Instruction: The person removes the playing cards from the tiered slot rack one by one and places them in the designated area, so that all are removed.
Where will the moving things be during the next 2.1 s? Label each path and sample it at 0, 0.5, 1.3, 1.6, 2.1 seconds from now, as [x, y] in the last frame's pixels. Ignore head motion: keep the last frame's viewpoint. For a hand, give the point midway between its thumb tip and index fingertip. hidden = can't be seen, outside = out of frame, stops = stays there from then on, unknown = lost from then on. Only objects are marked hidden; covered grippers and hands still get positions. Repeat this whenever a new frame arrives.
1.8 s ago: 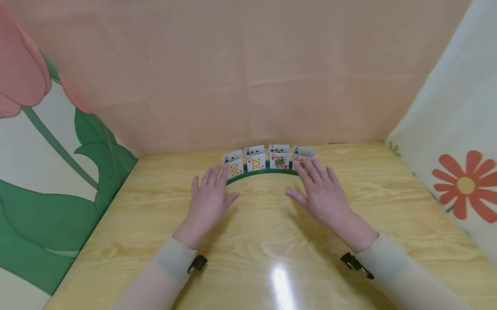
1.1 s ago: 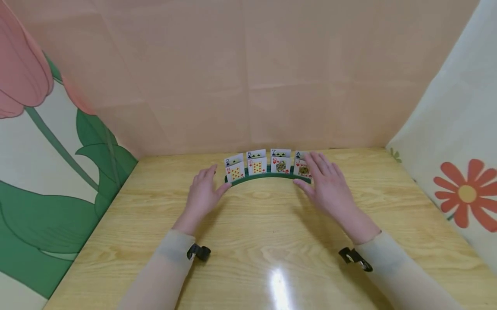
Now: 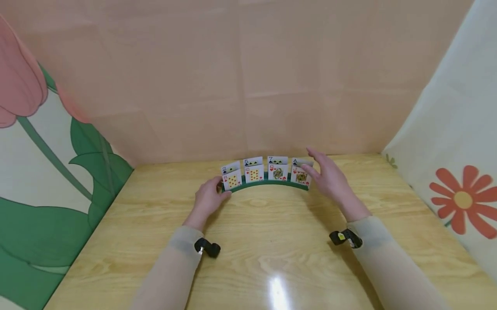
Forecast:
right hand: [314, 156] [316, 157] [318, 160] [324, 155] [323, 149]

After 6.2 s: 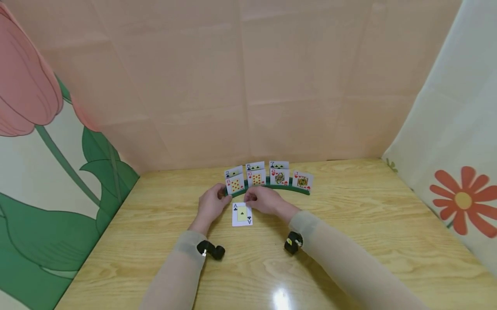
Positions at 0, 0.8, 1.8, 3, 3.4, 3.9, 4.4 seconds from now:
right hand: [255, 203] [261, 197] [302, 168] [317, 170] stops

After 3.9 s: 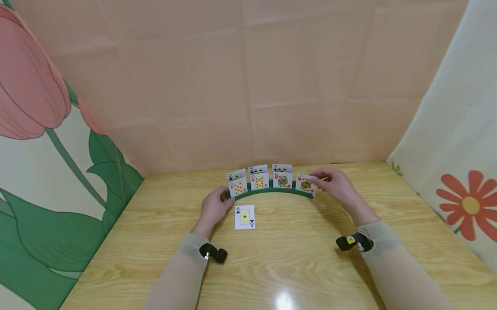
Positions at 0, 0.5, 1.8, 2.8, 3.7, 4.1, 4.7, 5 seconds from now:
jack of hearts playing card: [306, 184] [306, 184] [288, 185] [256, 218] [247, 241] [247, 243] stops
right hand: [320, 177] [320, 176] [304, 175] [272, 206] [261, 228] [261, 229] [261, 233] [261, 233]

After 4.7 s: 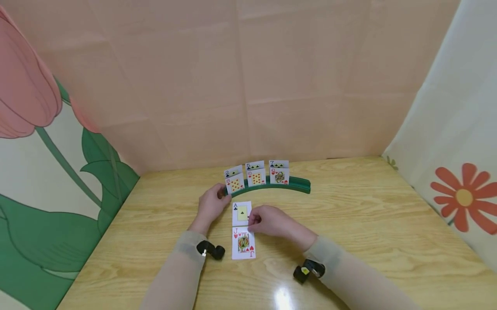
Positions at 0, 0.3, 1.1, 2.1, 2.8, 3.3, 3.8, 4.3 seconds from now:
right hand: [258, 229] [258, 230] [259, 229] [260, 218] [280, 175] [294, 160] stops

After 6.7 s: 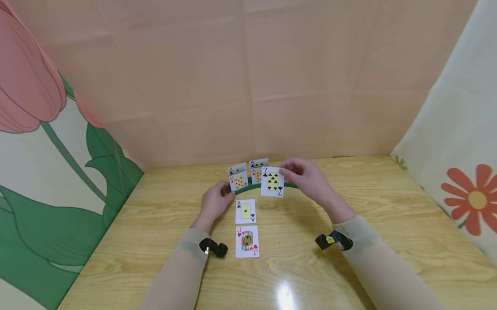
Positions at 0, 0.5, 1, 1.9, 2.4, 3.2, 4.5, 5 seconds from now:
seven of clubs playing card: [273, 182] [269, 197] [270, 203] [272, 210] stops
right hand: [289, 170] [282, 184] [282, 190] [285, 197] stops

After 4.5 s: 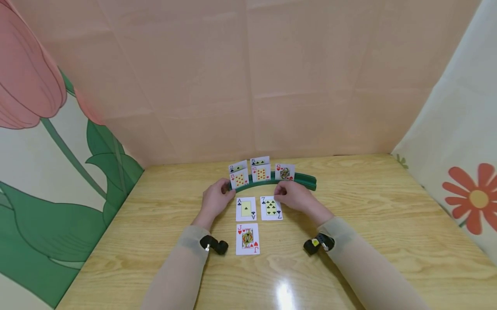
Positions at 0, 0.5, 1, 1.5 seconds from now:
right hand: [284, 197] [284, 196] [284, 193] [297, 168]

